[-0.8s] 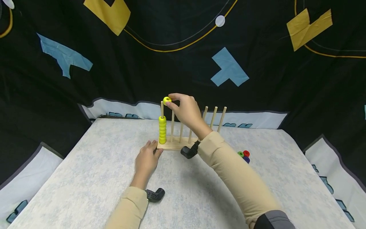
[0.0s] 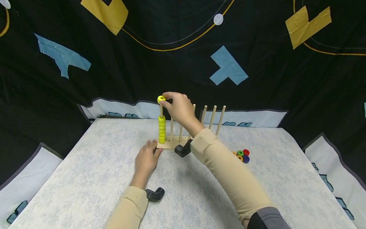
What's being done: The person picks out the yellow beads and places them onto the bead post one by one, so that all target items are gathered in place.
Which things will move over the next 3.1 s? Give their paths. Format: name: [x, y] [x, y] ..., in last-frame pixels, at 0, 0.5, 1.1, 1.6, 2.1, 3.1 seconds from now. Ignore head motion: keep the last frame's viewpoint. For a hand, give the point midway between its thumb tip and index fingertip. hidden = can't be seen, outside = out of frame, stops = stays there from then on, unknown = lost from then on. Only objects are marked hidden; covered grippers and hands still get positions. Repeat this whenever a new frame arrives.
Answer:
yellow bead: [161, 99] [161, 102] [161, 105] [162, 114] stops
right hand: [157, 99] [157, 101] [158, 104] [159, 103] [163, 103] [176, 125]

